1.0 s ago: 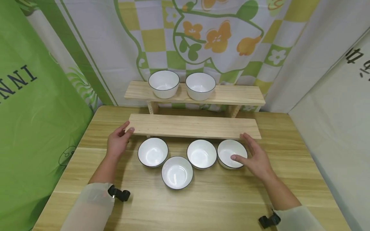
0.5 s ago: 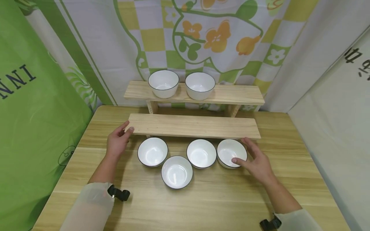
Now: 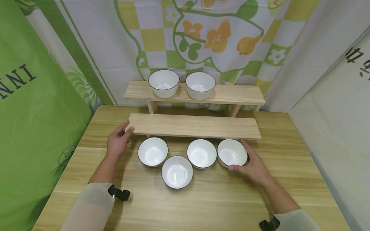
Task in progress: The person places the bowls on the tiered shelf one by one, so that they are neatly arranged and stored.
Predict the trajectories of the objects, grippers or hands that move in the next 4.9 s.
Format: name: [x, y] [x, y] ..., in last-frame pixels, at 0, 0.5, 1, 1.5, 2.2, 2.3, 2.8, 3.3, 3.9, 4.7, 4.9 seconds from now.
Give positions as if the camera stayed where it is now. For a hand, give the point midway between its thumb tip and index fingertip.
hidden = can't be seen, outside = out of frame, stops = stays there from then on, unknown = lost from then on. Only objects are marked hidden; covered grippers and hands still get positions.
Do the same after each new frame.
white bowl with dark rim: [232, 153] [232, 153] [233, 154] [236, 153] [240, 144] [241, 142] [243, 134] [244, 122] [246, 108] [243, 94] [242, 92]
right hand: [237, 151] [236, 153] [237, 154] [240, 152] [245, 143] [246, 141] [248, 134] [250, 123] [251, 108] [249, 94] [247, 92]

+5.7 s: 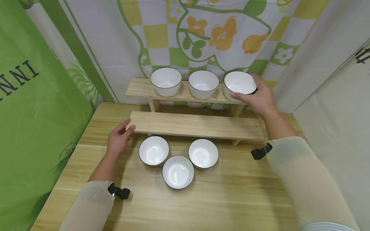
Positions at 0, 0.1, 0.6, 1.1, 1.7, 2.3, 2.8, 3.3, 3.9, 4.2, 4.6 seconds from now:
right hand: [242, 84] [244, 83] [244, 82] [243, 83] [248, 87] [259, 96] [255, 110] [254, 120] [255, 124] stops

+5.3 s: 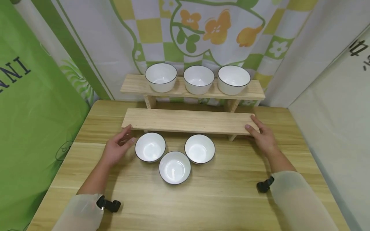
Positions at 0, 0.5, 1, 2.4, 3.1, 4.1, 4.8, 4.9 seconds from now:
white bowl with dark rim: [150, 147] [150, 147] [150, 147] [150, 144] [153, 138] [169, 129] [182, 124] [183, 123]
left hand: [137, 132] [146, 145] [149, 147] [150, 144] [153, 138] [168, 129] [181, 124] [183, 123]

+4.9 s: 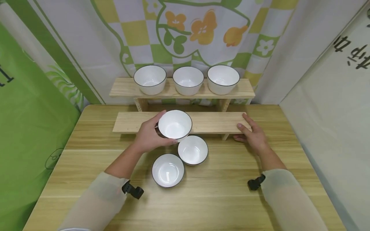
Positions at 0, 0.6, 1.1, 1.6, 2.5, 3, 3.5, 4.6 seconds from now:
white bowl with dark rim: [175, 125] [184, 123] [193, 121] [201, 121] [212, 119] [217, 118] [220, 116] [220, 116]
left hand: [174, 125] [184, 122] [192, 120] [200, 120] [211, 118] [215, 116] [218, 114] [214, 114]

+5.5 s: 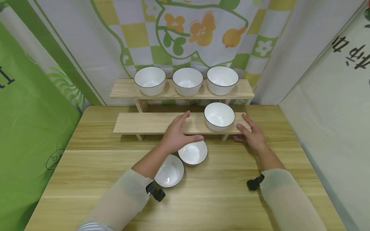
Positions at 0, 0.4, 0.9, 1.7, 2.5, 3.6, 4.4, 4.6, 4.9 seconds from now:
white bowl with dark rim: [169, 171] [169, 171] [169, 171] [169, 171] [169, 171] [163, 172] [157, 159] [158, 155] [160, 150]
left hand: [198, 123] [194, 128] [186, 135] [179, 147] [173, 164] [171, 170] [165, 158] [165, 153] [166, 147]

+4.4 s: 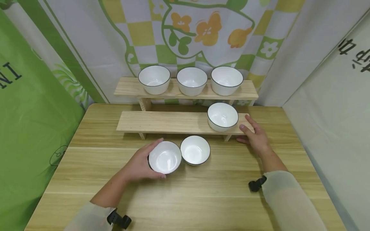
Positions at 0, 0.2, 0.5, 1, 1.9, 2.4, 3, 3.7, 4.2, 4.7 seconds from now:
white bowl with dark rim: [165, 157] [165, 152] [167, 147] [168, 141] [174, 129] [179, 124] [184, 119] [189, 114] stops
left hand: [168, 157] [168, 152] [169, 146] [171, 140] [177, 128] [181, 122] [186, 118] [190, 113] stops

